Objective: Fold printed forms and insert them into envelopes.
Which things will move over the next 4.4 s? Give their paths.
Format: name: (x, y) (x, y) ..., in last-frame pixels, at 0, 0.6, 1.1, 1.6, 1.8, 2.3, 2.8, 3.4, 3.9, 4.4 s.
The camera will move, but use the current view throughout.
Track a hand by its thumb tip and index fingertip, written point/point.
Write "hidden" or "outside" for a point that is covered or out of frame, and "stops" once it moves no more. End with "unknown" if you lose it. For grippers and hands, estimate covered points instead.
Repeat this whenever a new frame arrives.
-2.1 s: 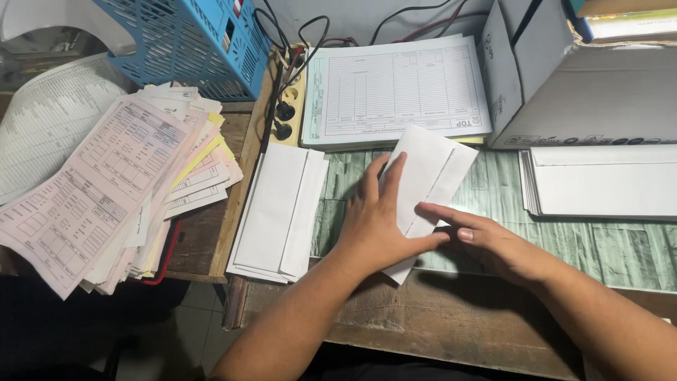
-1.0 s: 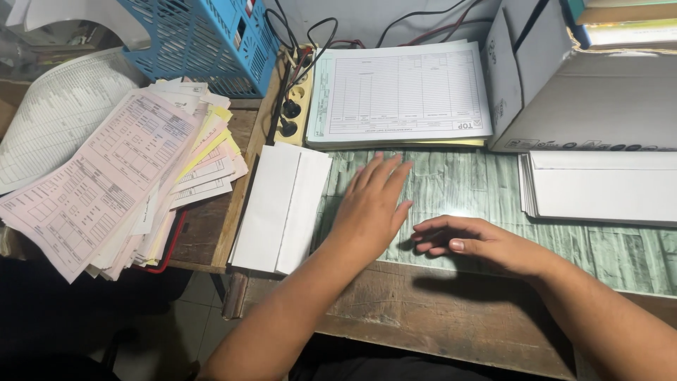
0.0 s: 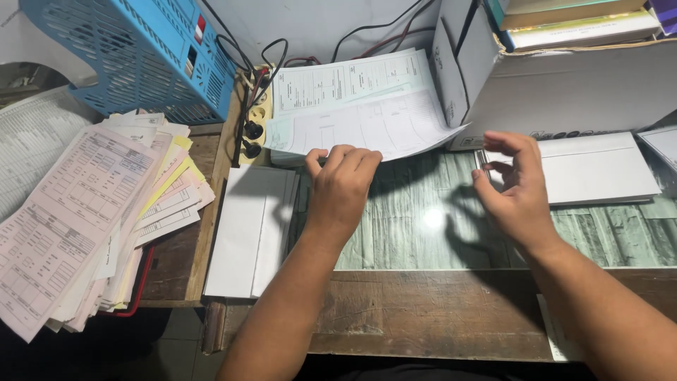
white printed form: (370, 125) (366, 125) (375, 149) (415, 201) (412, 223) (415, 229) (409, 225) (396, 233) (393, 231) (390, 232)
light green printed form: (281, 133) (337, 92) (349, 117) stops
left hand: (366, 167)/(378, 160) (352, 165)/(354, 159) (366, 186)/(372, 173) (317, 165)/(289, 121) (326, 175)/(311, 138) (403, 269)/(402, 214) (394, 275)/(405, 219) (413, 276)/(398, 203) (407, 271)/(388, 192) (405, 273)/(387, 192)
right hand: (472, 173)/(488, 133) (447, 186)/(454, 143) (462, 185)/(460, 172) (519, 148)/(528, 132) (471, 187)/(487, 128) (455, 207)/(481, 135) (448, 201)/(484, 132) (428, 238)/(414, 188) (423, 258)/(414, 201) (418, 262)/(405, 205)

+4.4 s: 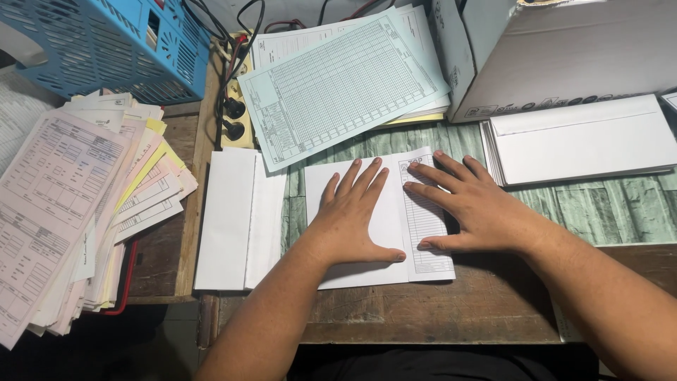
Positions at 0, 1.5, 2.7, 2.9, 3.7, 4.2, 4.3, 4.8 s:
right hand: (419, 248)/(405, 186) (416, 254)/(402, 186) (412, 254)/(400, 185) (412, 255)/(400, 185) (424, 293)/(419, 212) (421, 275)/(419, 201) (412, 236)/(417, 168) outside/(440, 288)

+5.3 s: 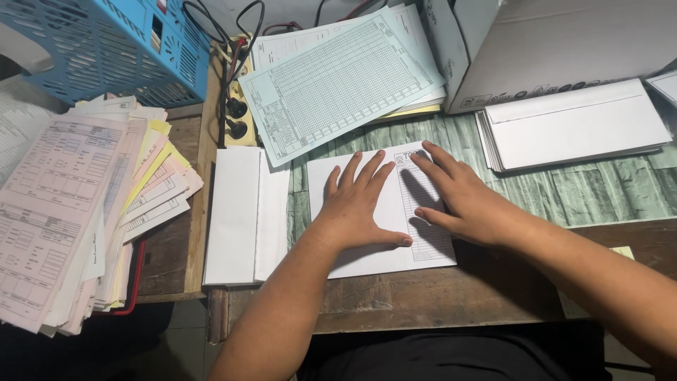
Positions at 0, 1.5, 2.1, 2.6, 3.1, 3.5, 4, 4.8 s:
white printed form: (390, 211) (418, 202) (414, 207) (400, 201) (397, 202) stops
left hand: (409, 244)/(392, 164) (403, 227)/(406, 189) (405, 240)/(391, 207) (382, 199)/(404, 160) (400, 229)/(402, 174) (401, 232)/(400, 175) (400, 236)/(398, 174) (409, 261)/(392, 171)
right hand: (417, 217)/(411, 158) (467, 212)/(459, 195) (433, 210)/(418, 189) (426, 217)/(417, 179) (425, 221)/(422, 172) (427, 229)/(424, 174) stops

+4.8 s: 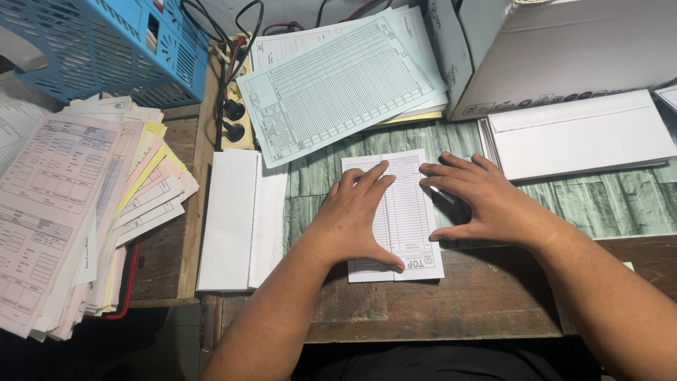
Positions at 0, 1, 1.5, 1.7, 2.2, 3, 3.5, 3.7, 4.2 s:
white printed form: (394, 216) (395, 217) (395, 216) (395, 217) (398, 214) (402, 212) (410, 214) (418, 213) (420, 212)
left hand: (407, 274)/(391, 180) (409, 277)/(389, 175) (404, 277)/(390, 172) (405, 275)/(390, 168) (406, 281)/(395, 169) (379, 188)/(355, 169) (392, 187)/(379, 177) (401, 201)/(407, 185) (424, 227)/(425, 180)
right hand: (427, 245)/(423, 184) (422, 230)/(418, 172) (482, 361)/(444, 311) (448, 237)/(427, 194) (431, 195)/(453, 143) (445, 218)/(432, 214) (430, 219)/(427, 194) (435, 218)/(428, 196) (444, 226)/(435, 179)

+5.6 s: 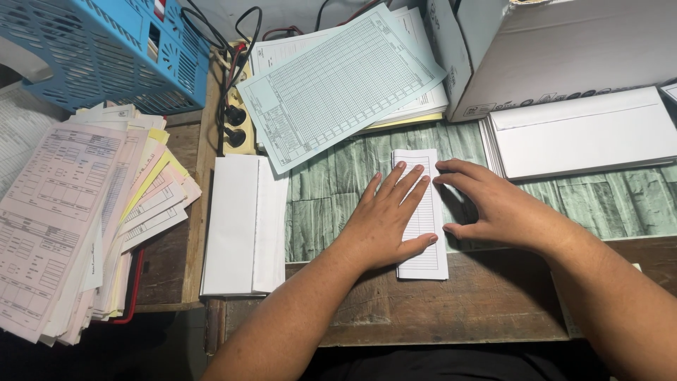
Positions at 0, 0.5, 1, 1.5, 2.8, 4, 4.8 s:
white printed form: (421, 215) (425, 215) (431, 216) (434, 229) (425, 224) (475, 291) (475, 291)
white envelope: (584, 132) (584, 132) (584, 132) (584, 132) (587, 137) (444, 188) (460, 209)
left hand: (436, 239)/(428, 181) (437, 242)/(427, 181) (441, 253)/(409, 164) (423, 293)/(406, 197) (438, 231)/(448, 217) (417, 192)/(399, 218) (409, 193)/(430, 199)
right hand: (443, 230)/(435, 180) (445, 230)/(432, 175) (431, 241)/(426, 178) (429, 241)/(427, 178) (596, 180)/(581, 163) (529, 175)/(540, 182) (464, 210)/(453, 167)

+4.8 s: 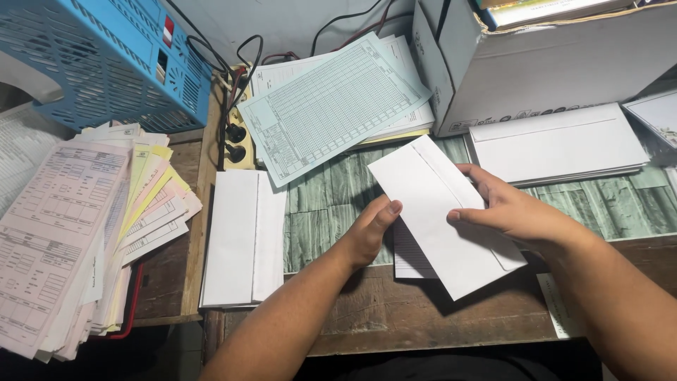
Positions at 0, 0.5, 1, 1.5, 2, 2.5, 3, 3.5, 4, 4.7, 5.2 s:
white printed form: (410, 254) (410, 254) (410, 254) (410, 254) (410, 254) (410, 254) (410, 254) (439, 232) (444, 230) (445, 203) (424, 215)
white envelope: (446, 215) (410, 198) (414, 199) (405, 196) (416, 196) (417, 189) (383, 184) (384, 184) (377, 181) (362, 173) (362, 181)
left hand: (399, 201)/(419, 208) (380, 187)/(419, 177) (398, 201)/(403, 180) (377, 199)/(361, 159) (416, 236)/(375, 154) (409, 227)/(368, 150) (376, 208)/(347, 146) (376, 206)/(344, 145) (374, 203)/(340, 147) (365, 191)/(351, 152) (368, 184)/(381, 156)
right hand: (449, 215)/(439, 177) (423, 205)/(424, 171) (417, 212)/(418, 183) (425, 210)/(422, 199) (418, 212)/(416, 202) (428, 209)/(424, 196) (441, 205)/(427, 185) (427, 242)/(425, 166) (436, 239)/(434, 160) (456, 191)/(463, 135) (427, 210)/(434, 152)

